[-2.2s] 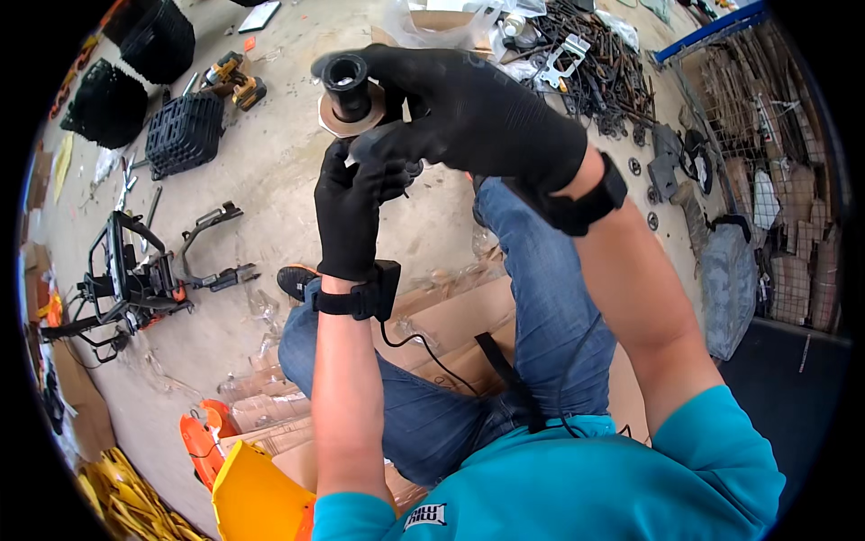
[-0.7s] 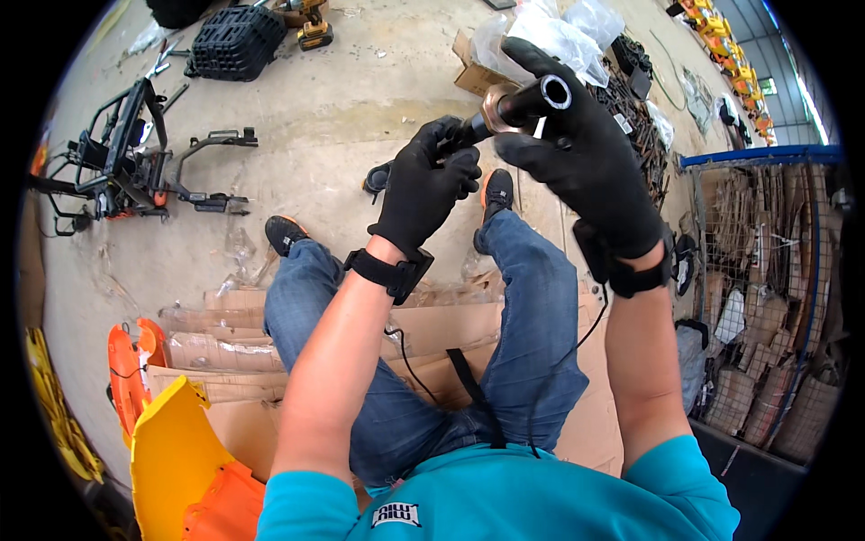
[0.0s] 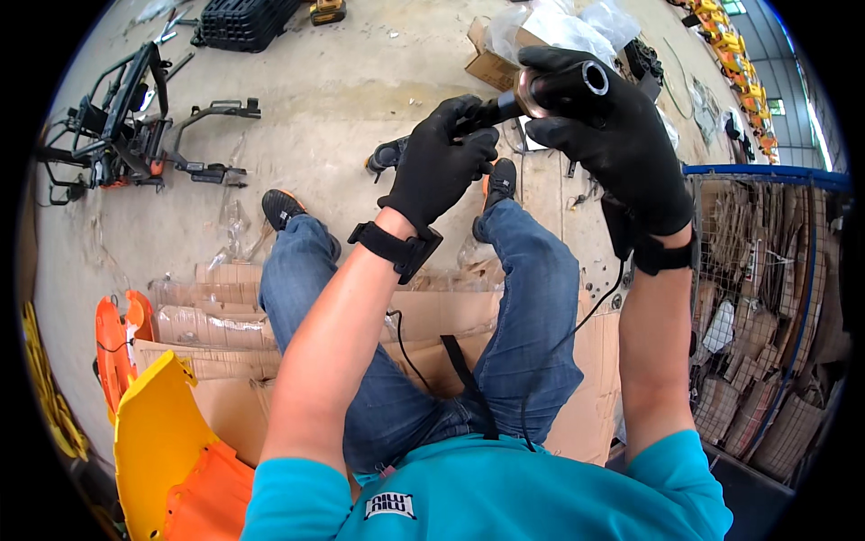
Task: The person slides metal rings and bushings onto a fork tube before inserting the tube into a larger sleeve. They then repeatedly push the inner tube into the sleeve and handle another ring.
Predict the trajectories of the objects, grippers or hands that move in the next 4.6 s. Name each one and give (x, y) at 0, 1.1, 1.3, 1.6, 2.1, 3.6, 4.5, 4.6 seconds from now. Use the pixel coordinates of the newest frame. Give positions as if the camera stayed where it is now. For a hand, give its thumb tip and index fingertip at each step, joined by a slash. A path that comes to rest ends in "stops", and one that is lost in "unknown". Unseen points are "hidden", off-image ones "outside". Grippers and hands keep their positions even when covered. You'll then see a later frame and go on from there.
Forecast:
black fork with steering tube: (484, 116) (484, 120) (486, 122) (501, 128) (486, 135) (502, 134) stops
large copper-colored flanged nut: (531, 93) (543, 97) (548, 101) (543, 117) (531, 123) (546, 125) (551, 113) (550, 122)
left hand: (487, 131)/(485, 109) (494, 135)/(487, 110) (495, 140)/(485, 120) (510, 140)/(494, 129) (498, 139)/(485, 136) (506, 137)/(492, 133) stops
right hand: (533, 123)/(533, 86) (550, 129)/(537, 92) (555, 137)/(546, 107) (543, 157)/(537, 113) (538, 157)/(530, 84) (537, 157)/(533, 101) (533, 149)/(556, 103) (542, 167)/(545, 100)

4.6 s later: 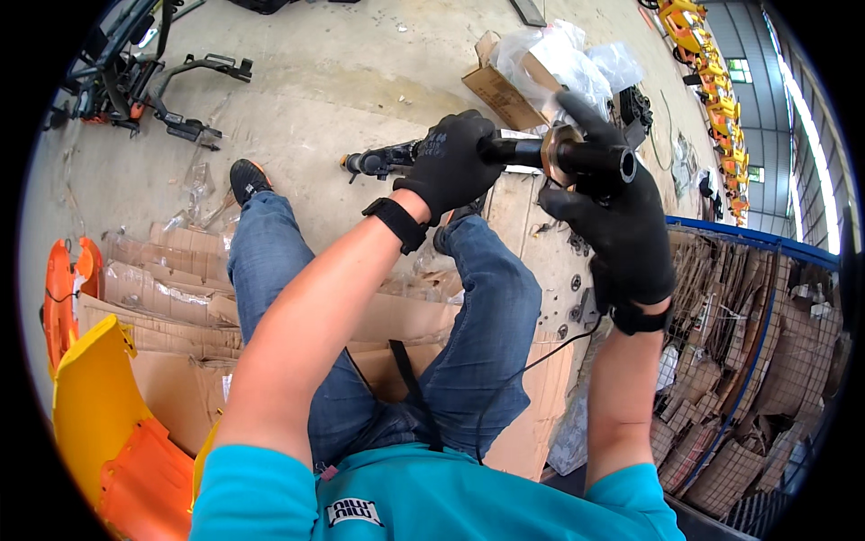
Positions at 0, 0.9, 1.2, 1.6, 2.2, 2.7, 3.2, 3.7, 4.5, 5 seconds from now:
black fork with steering tube: (492, 150) (485, 148) (475, 143) (483, 149) (474, 138) (469, 141) (471, 129) (471, 144) (475, 145) (481, 141)
large copper-colored flanged nut: (558, 156) (547, 151) (530, 138) (553, 152) (547, 135) (545, 140) (545, 130) (549, 143) (551, 156) (547, 140)
right hand: (540, 197)/(558, 133) (535, 197)/(544, 134) (506, 168)/(532, 131) (525, 176)/(564, 133) (520, 156)/(551, 136) (519, 172)/(543, 133) (506, 128)/(551, 119) (527, 175)/(547, 108) (539, 193)/(552, 122) (538, 180)/(546, 123)

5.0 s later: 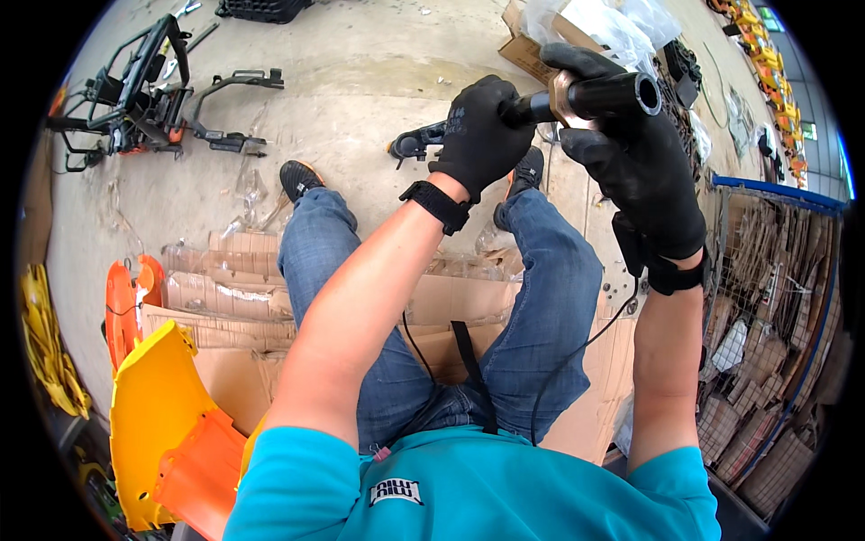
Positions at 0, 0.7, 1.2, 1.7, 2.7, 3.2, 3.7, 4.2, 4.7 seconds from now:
black fork with steering tube: (515, 112) (532, 115) (527, 108) (443, 109) (496, 123) (478, 108) (502, 107) stops
large copper-colored flanged nut: (568, 100) (582, 103) (587, 99) (398, 94) (470, 103) (483, 87) (534, 93) (529, 97) (528, 97)
thin metal washer ring: hidden hidden hidden hidden hidden (635, 186) (661, 87) (632, 93) (620, 88)
left hand: (528, 120)/(515, 119) (533, 111)/(522, 110) (527, 110)/(518, 110) (493, 113)/(487, 112) (494, 114)/(481, 118) (510, 113)/(495, 108) (520, 121)/(501, 115) stops
right hand: (565, 147)/(563, 82) (570, 125)/(580, 86) (595, 129)/(606, 89) (514, 151)/(517, 153) (470, 154)/(469, 156) (643, 191)/(634, 179) (662, 134)/(689, 114) (613, 133)/(659, 105) (634, 130)/(641, 93)

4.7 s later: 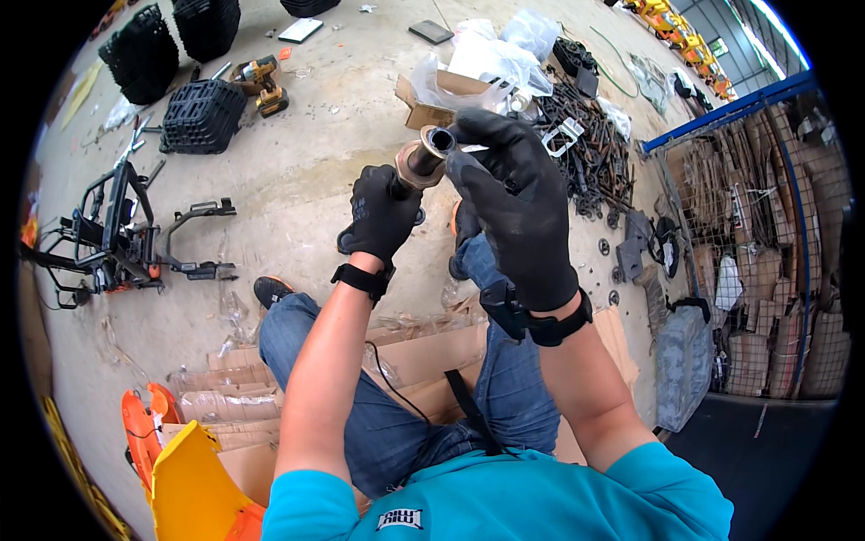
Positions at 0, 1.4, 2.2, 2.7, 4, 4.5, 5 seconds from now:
thin metal washer ring: (438, 141) (437, 141) (424, 153) (423, 157) (408, 158) (415, 159) (416, 158)
left hand: (421, 186)/(406, 187) (421, 186)/(405, 189) (420, 184)/(407, 186) (418, 192)/(407, 190) (418, 179)/(408, 167) (419, 181)/(405, 177) (418, 182)/(401, 182)
right hand: (454, 166)/(461, 132) (444, 169)/(441, 114) (426, 185)/(444, 135) (419, 183)/(437, 143) (439, 198)/(451, 162) (442, 180)/(445, 141) (418, 188)/(434, 139)

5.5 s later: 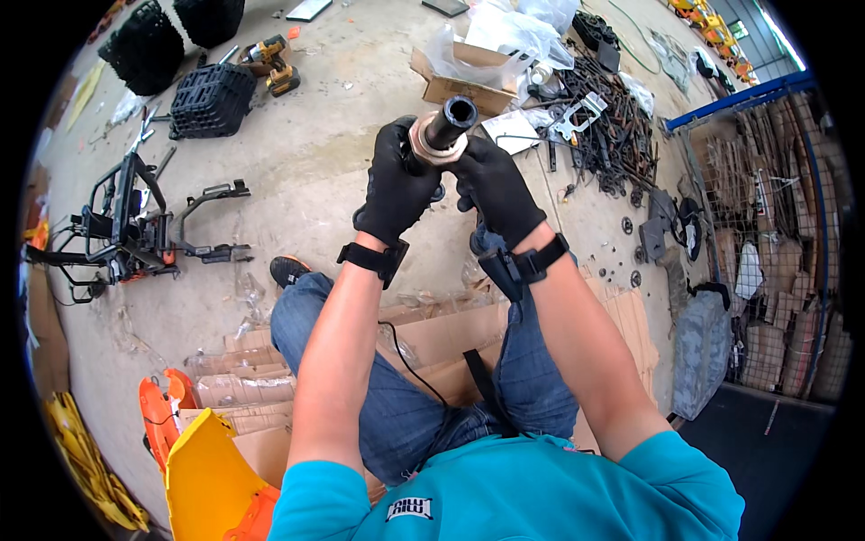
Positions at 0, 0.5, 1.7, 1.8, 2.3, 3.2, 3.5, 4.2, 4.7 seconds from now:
black fork with steering tube: (424, 160) (427, 165) (429, 161) (433, 160) (434, 160) (425, 158) (426, 163) (395, 168) (392, 178)
large copper-colored flanged nut: (437, 141) (450, 154) (456, 142) (459, 140) (461, 137) (443, 138) (445, 142) (358, 143) (348, 129)
thin metal washer ring: (439, 137) (454, 151) (460, 138) (463, 138) (465, 134) (446, 134) (448, 140) hidden hidden
metal bushing ring: hidden hidden (476, 122) (470, 126) (469, 131) (448, 130) (452, 136) hidden hidden
left hand: (442, 161)/(420, 122) (440, 171)/(411, 112) (437, 164)/(422, 121) (439, 164)/(423, 121) (440, 163)/(420, 117) (439, 167)/(431, 123) (446, 169)/(442, 134) (411, 174)/(416, 150) (415, 169)/(419, 144)
right hand: (446, 156)/(438, 151) (427, 166)/(424, 152) (510, 125)/(483, 99) (505, 129)/(480, 102) (486, 154)/(478, 111) (532, 181)/(503, 176) (504, 193)/(489, 168) (429, 150)/(441, 129) (476, 156)/(496, 141)

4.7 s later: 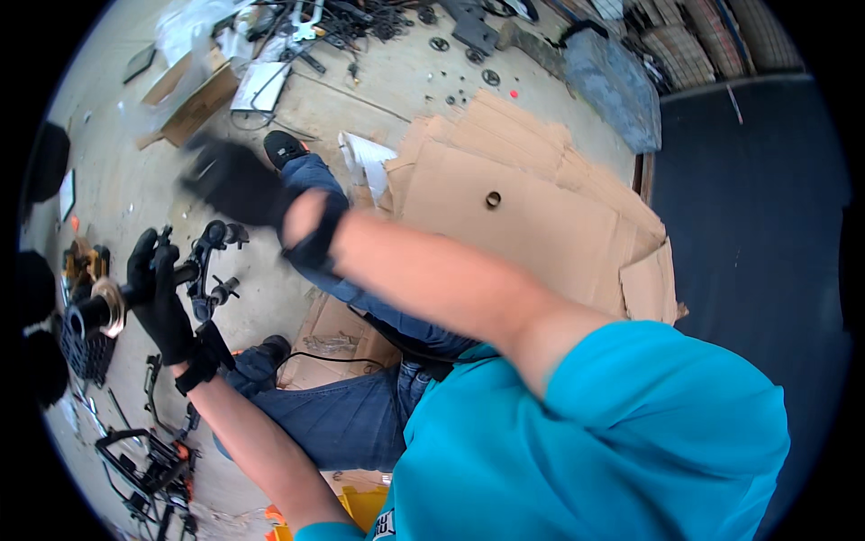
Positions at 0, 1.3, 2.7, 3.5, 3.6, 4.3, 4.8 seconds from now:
black fork with steering tube: (162, 284) (167, 224) (166, 224) (168, 225) (168, 226) (172, 229) (195, 242)
large copper-colored flanged nut: (110, 307) (158, 181) (155, 180) (156, 180) (158, 181) (164, 184) (208, 202)
thin metal washer ring: hidden (157, 176) (154, 175) (156, 176) (157, 177) (164, 180) (208, 197)
metal bushing ring: hidden (156, 170) (152, 169) (155, 172) (157, 173) (163, 176) (208, 192)
bronze collar ring: (493, 200) hidden (207, 87) (197, 107) (199, 107) (212, 104) (293, 98)
left hand: (164, 259)/(151, 238) (177, 221)/(170, 217) (175, 223)/(164, 216) (177, 221)/(165, 215) (175, 222)/(163, 218) (176, 225)/(168, 222) (196, 240)/(188, 234)
right hand: (189, 186)/(194, 152) (408, 121)/(396, 101) (68, 219)/(74, 224) (140, 289)/(93, 273) (140, 290)/(96, 274) (137, 314)/(96, 276) (189, 286)/(131, 297)

